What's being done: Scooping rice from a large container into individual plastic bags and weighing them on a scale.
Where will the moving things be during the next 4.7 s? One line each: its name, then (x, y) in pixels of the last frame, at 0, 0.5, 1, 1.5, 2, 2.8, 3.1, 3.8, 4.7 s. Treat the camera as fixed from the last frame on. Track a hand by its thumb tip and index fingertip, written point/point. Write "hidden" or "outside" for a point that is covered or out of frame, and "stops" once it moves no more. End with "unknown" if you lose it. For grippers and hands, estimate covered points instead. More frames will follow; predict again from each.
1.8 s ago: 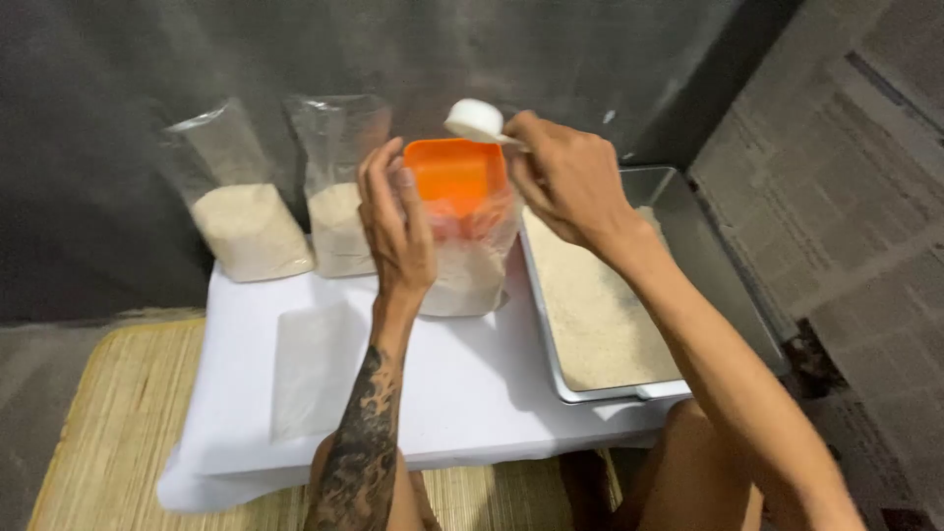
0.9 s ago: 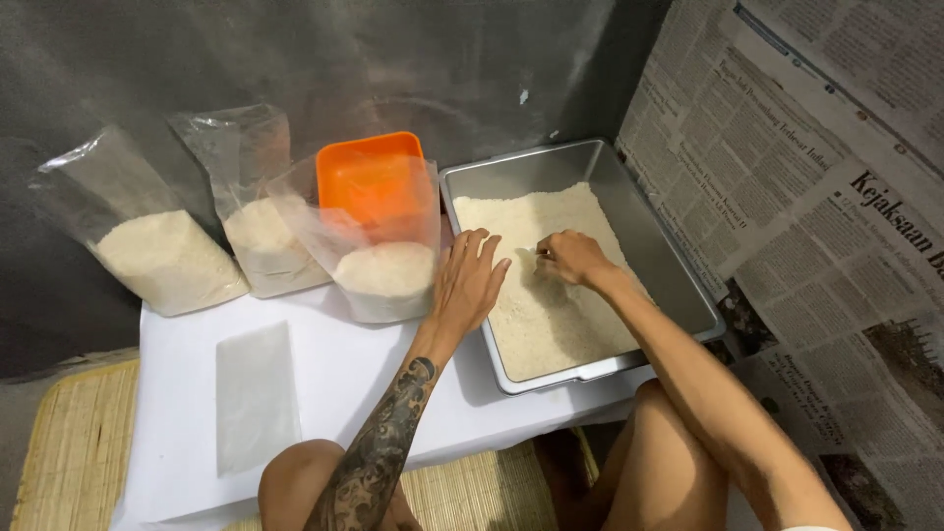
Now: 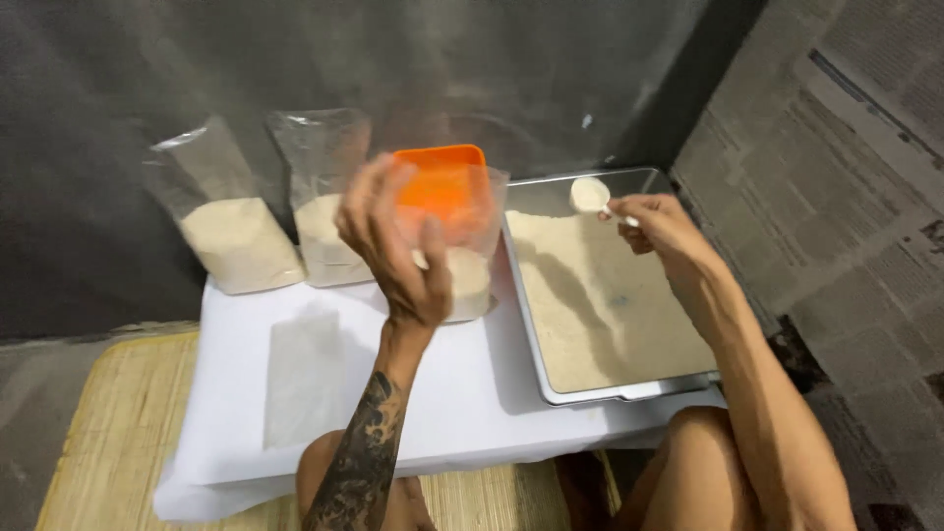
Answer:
white measuring scoop: (593, 196) (449, 151) (444, 149) (597, 243) (580, 270) (586, 261) (581, 237) (454, 127) (553, 129)
left hand: (436, 219)/(417, 166) (368, 194)/(359, 150) (384, 197)/(358, 141) (592, 275)/(596, 234) (572, 248)/(561, 223) (577, 241)/(558, 203) (567, 193)/(552, 121) (354, 173)/(338, 140) (389, 184)/(366, 137)
right hand: (615, 206)/(618, 220) (475, 158)/(480, 165) (482, 165)/(488, 172) (614, 259)/(613, 260) (597, 271)/(592, 270) (606, 263)/(608, 274) (605, 241)/(603, 254) (495, 132)/(476, 144) (580, 155)/(573, 158)

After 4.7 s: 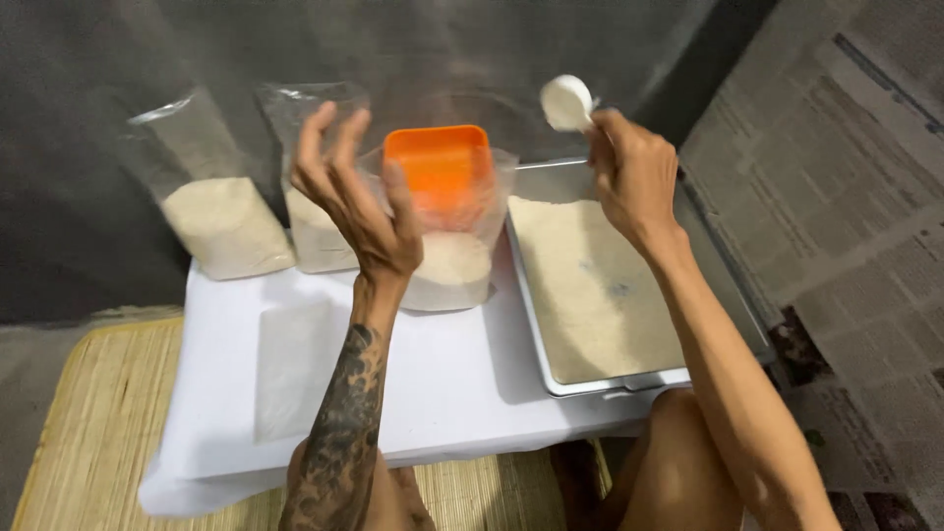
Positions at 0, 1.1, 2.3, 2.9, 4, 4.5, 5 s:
white measuring scoop: (568, 105) (562, 270) (580, 337) (563, 326) (603, 259) (574, 263) (592, 227)
left hand: (400, 162)/(373, 110) (542, 248)/(544, 205) (553, 239)/(552, 211) (548, 241)/(554, 217) (546, 257)/(555, 219) (556, 241)/(546, 220) (595, 249)/(546, 207)
right hand: (595, 134)/(588, 136) (590, 276)/(582, 272) (603, 322)/(598, 318) (587, 305)/(581, 302) (626, 270)/(629, 274) (601, 263)/(601, 278) (619, 229)/(626, 247)

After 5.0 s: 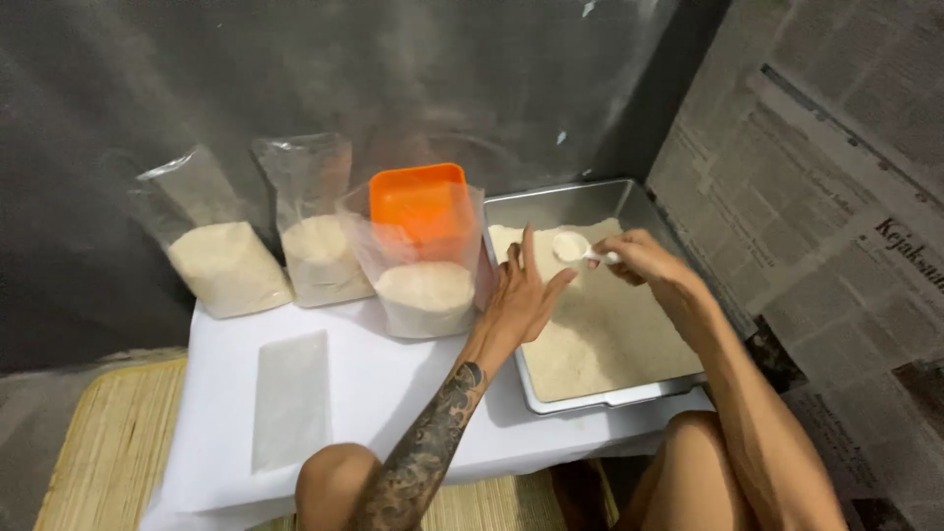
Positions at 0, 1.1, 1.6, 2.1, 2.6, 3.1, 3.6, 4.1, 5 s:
white measuring scoop: (572, 248) (407, 180) (511, 130) (620, 253) (583, 266) (560, 268) (560, 204) (449, 139) (574, 155)
left hand: (571, 268)/(526, 230) (377, 214)/(368, 175) (421, 240)/(415, 183) (563, 271)/(548, 248) (562, 270)/(547, 249) (574, 261)/(558, 210) (338, 198)/(334, 165) (348, 200)/(335, 167) (478, 260)/(476, 225)
right hand: (598, 248)/(606, 265) (442, 182)/(434, 170) (538, 161)/(533, 156) (637, 264)/(639, 258) (599, 278)/(600, 272) (584, 270)/(576, 278) (587, 216)/(577, 222) (489, 144)/(473, 154) (600, 176)/(597, 175)

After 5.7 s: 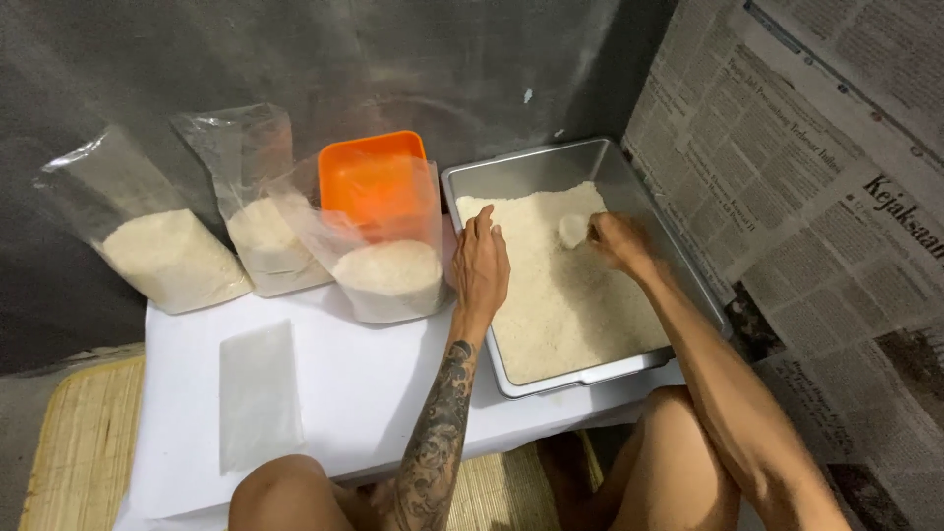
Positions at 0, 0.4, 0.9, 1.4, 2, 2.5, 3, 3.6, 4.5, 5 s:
white measuring scoop: (574, 230) (539, 263) (541, 257) (529, 248) (470, 132) (355, 172) (443, 125) (564, 249) (539, 256) (535, 204)
left hand: (495, 227)/(492, 207) (492, 228)/(498, 208) (498, 225)/(500, 212) (511, 229)/(497, 207) (313, 180)/(296, 131) (308, 194)/(289, 154) (299, 203)/(272, 152) (527, 253)/(520, 287) (511, 221)/(499, 220) (361, 190)/(399, 164)
right hand: (592, 239)/(593, 239) (546, 262)/(548, 268) (558, 267)/(560, 264) (552, 252)/(553, 263) (503, 137)/(504, 158) (388, 183)/(398, 177) (486, 147)/(477, 143) (590, 248)/(591, 253) (564, 257)/(561, 271) (560, 211)/(562, 225)

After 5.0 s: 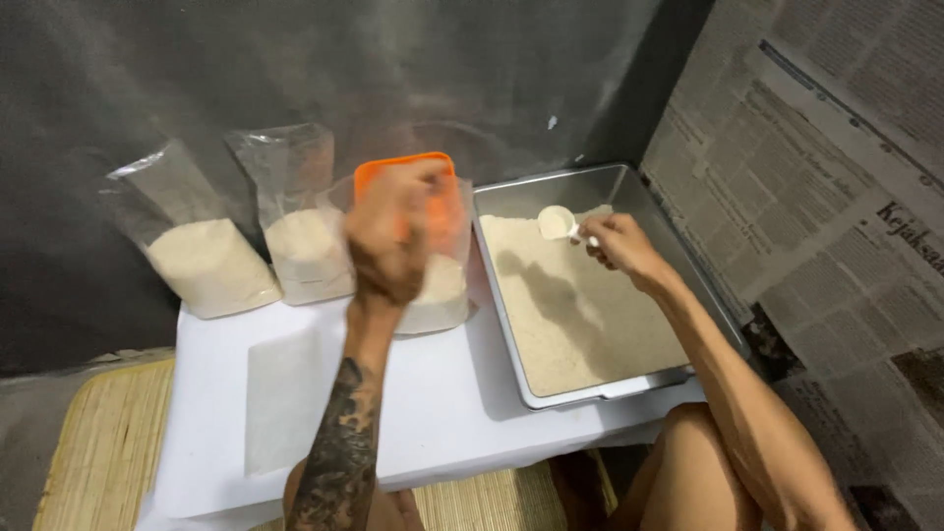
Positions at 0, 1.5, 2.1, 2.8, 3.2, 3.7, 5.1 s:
white measuring scoop: (559, 224) (554, 207) (557, 265) (551, 250) (520, 168) (392, 176) hidden
left hand: (423, 200)/(451, 179) (497, 265)/(505, 236) (531, 269)/(521, 252) (549, 263)/(541, 239) (372, 204)/(374, 170) (321, 213)/(316, 180) (296, 291)/(309, 271)
right hand: (583, 232)/(585, 245) (577, 228)/(579, 223) (581, 273)/(578, 270) (576, 256)/(578, 265) (549, 177)/(540, 195) (428, 188)/(430, 189) (509, 234)/(481, 227)

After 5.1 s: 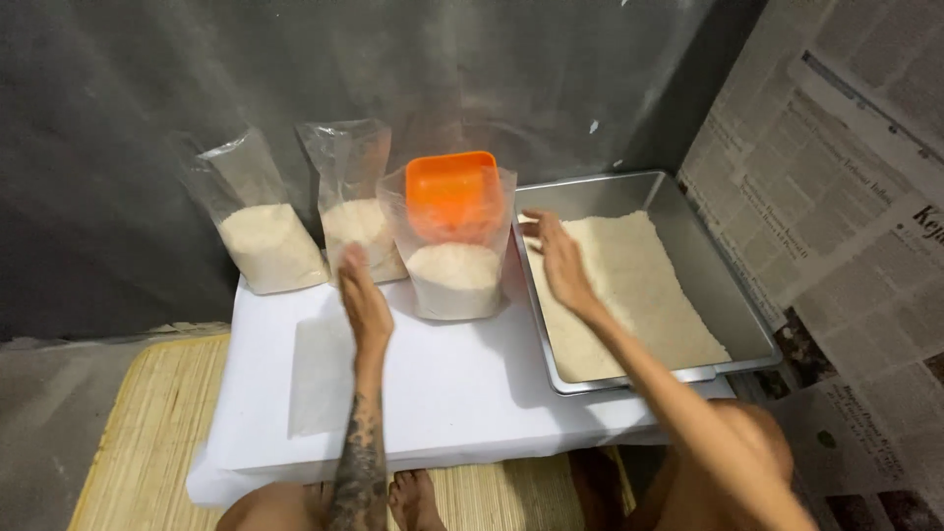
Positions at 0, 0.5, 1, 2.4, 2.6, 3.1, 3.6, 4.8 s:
open clear plastic bag of rice: (453, 261) (458, 263) (446, 281) (440, 292) (444, 289) (443, 276) stops
left hand: (351, 261)/(360, 246) (437, 287)/(424, 267) (406, 284)/(415, 267) (366, 297)/(407, 269) (378, 278)/(418, 272) (458, 333)/(413, 275) (460, 321)/(409, 276) (548, 257)/(536, 220)
right hand: (551, 218)/(522, 212) (529, 245)/(506, 248) (507, 308)/(491, 295) (426, 377)/(468, 289) (444, 361)/(477, 292) (443, 345)/(478, 274) (451, 333)/(491, 270) (579, 292)/(580, 291)

